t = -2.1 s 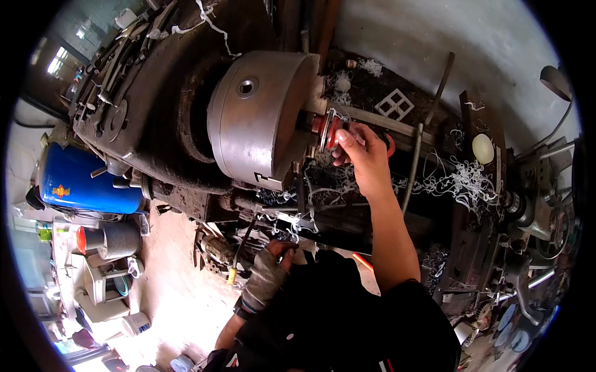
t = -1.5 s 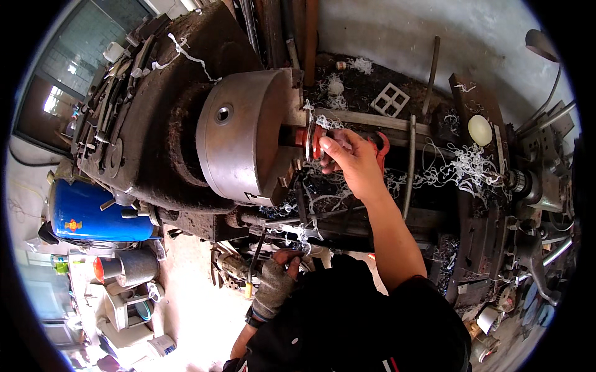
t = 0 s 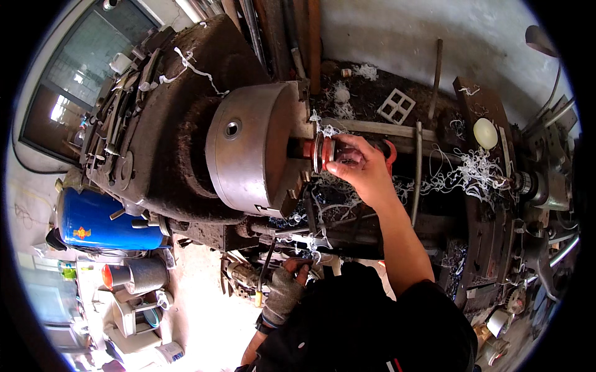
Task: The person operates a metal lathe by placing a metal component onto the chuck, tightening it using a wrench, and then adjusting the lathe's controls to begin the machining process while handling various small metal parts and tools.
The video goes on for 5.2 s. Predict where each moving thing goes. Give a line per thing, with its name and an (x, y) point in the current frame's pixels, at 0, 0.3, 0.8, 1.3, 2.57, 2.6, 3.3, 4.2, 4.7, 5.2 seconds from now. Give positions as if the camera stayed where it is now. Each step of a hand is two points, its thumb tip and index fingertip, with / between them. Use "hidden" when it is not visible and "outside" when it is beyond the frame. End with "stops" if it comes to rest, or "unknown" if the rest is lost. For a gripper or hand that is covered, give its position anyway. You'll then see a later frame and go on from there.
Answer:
red threaded collar nut: (332, 153) (333, 154) (331, 153) (333, 154) (332, 154) (331, 154) (332, 154) (357, 155) (380, 206) (469, 309)
left hand: (306, 268)/(308, 262) (307, 267)/(309, 262) (306, 268)/(307, 262) (306, 267)/(307, 263) (306, 267)/(306, 263) (305, 267)/(306, 262) (309, 267)/(310, 262) (307, 268)/(309, 263) (311, 275)/(314, 273) (336, 307)/(338, 305)
right hand: (330, 166)/(333, 143) (332, 165)/(337, 136) (334, 172)/(333, 146) (334, 167)/(336, 140) (335, 172)/(333, 144) (334, 172)/(333, 145) (331, 165)/(334, 140) (368, 166)/(361, 139) (378, 217)/(377, 182) (460, 307)/(484, 300)

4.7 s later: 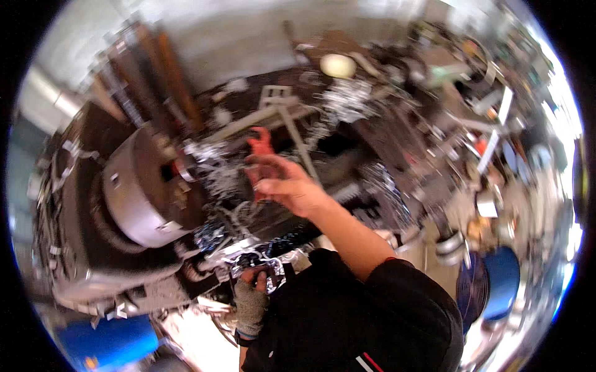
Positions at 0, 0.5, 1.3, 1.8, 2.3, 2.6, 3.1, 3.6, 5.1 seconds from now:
red threaded collar nut: (260, 177) (433, 210) (442, 198) stops
thick metal spacer ring: (184, 167) (184, 167) (184, 167) (189, 168) (190, 164) (191, 166) (193, 163) (190, 164) (220, 148)
left hand: (263, 274)/(265, 271) (307, 290)/(308, 287) (314, 270)/(314, 263) (290, 285)/(287, 280) (289, 277)/(287, 274) (287, 277)/(284, 274) (285, 278)/(283, 274) (282, 276)/(282, 272) (279, 284)/(278, 280)
right hand: (263, 186)/(252, 161) (423, 215)/(442, 193) (331, 192)/(330, 166) (206, 181)/(197, 139) (208, 177)/(198, 141) (208, 177)/(198, 143) (211, 176)/(199, 140) (209, 177)/(196, 142) (228, 174)/(224, 134)

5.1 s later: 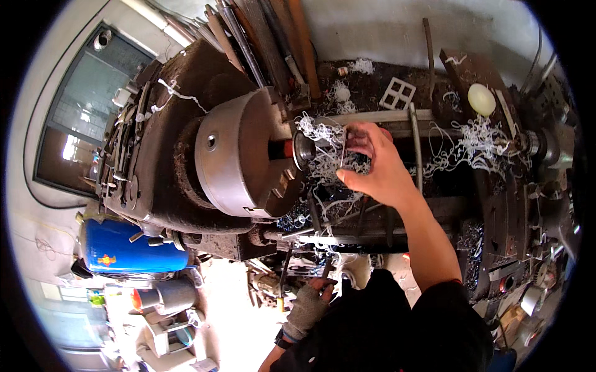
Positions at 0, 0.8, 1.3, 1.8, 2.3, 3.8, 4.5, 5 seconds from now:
thick metal spacer ring: (344, 149) (371, 203) (372, 199) (368, 203) (321, 262) (316, 268) (311, 272) (312, 273)
small steel tool bit: (327, 268) (341, 269) (342, 267) (351, 272) (319, 275) hidden hidden hidden
left hand: (330, 288)/(332, 284) (345, 292)/(345, 286) (348, 289)/(348, 284) (351, 277)/(352, 272) (338, 278)/(305, 247) (338, 278)/(302, 251) (337, 277)/(297, 257) (337, 277)/(297, 256)
right hand: (339, 174)/(349, 128) (397, 199)/(350, 186) (396, 197)/(350, 184) (394, 198)/(342, 191) (338, 271)/(311, 235) (322, 144)/(306, 137) (326, 144)/(305, 135) (322, 138)/(309, 133)

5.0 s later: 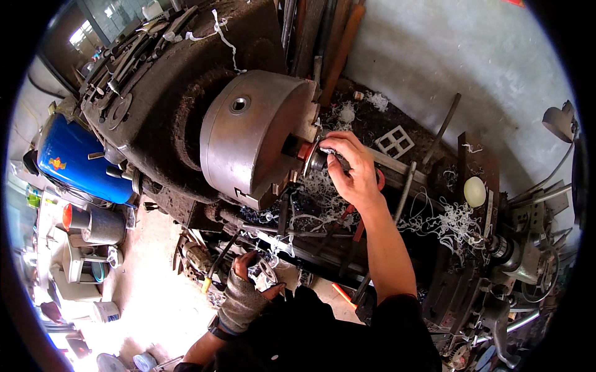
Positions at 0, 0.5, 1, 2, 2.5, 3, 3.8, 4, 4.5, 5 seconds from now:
thick metal spacer ring: (262, 274) (258, 276) (259, 274) (267, 271) (260, 272) (261, 272) (252, 270) stops
left hand: (282, 286)/(252, 251) (279, 287)/(246, 254) (278, 284)/(247, 252) (284, 282)/(254, 250) (279, 282)/(249, 252) (279, 282)/(251, 249) (271, 285)/(244, 249) (268, 285)/(238, 249) (270, 286)/(244, 251) (269, 285)/(244, 250)
right hand: (334, 156)/(326, 146) (331, 152)/(330, 143) (330, 152)/(329, 144) (326, 151)/(324, 144) (328, 151)/(326, 145) (325, 150)/(325, 144) (321, 152)/(318, 151) (321, 153)/(318, 151) (321, 156)/(316, 158) (326, 157)/(318, 157)

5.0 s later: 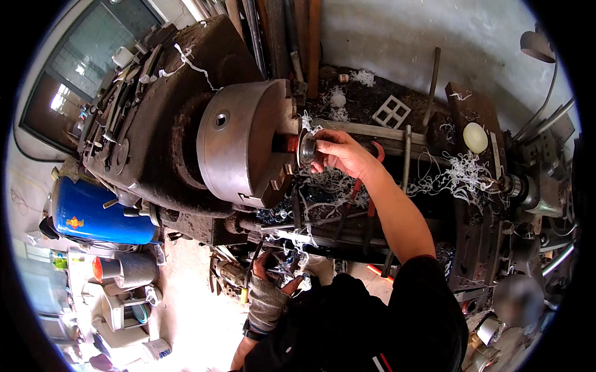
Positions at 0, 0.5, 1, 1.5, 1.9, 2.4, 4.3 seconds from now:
right hand: (318, 144)/(311, 146) (321, 152)/(317, 134) (322, 151)/(321, 136) (324, 146)/(321, 137) (323, 146)/(321, 139) (314, 135)/(313, 135) (320, 144)/(316, 136)

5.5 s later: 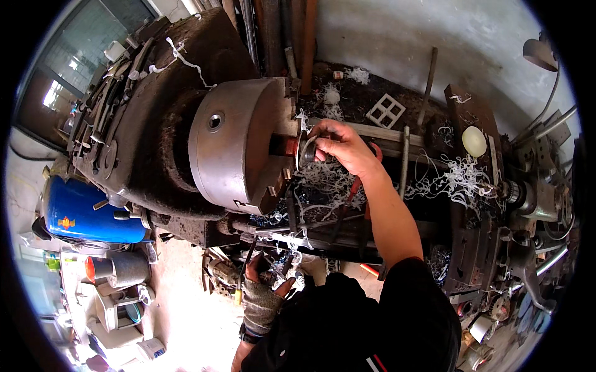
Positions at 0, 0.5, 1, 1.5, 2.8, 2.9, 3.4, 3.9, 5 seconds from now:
thick metal spacer ring: (271, 275) (273, 276) (268, 281) (272, 276) (404, 290) (427, 306) (471, 301) (473, 306) (473, 334)
thin machined washer ring: (305, 151) (306, 150) (307, 148) (309, 148) (412, 315) (414, 333) (441, 351) (457, 349) outside
left hand: (294, 280)/(258, 255) (295, 282)/(262, 255) (293, 286)/(256, 262) (297, 281)/(262, 255) (388, 297)/(409, 264) (410, 312)/(436, 283) (460, 310)/(473, 280) (460, 310)/(472, 289) outside
right hand: (315, 142)/(312, 140) (314, 142)/(310, 139) (319, 147)/(312, 139) (320, 150)/(312, 141) (411, 325)/(415, 321) (413, 342)/(414, 340) (439, 361)/(441, 357) (455, 356)/(458, 354) outside/(431, 370)

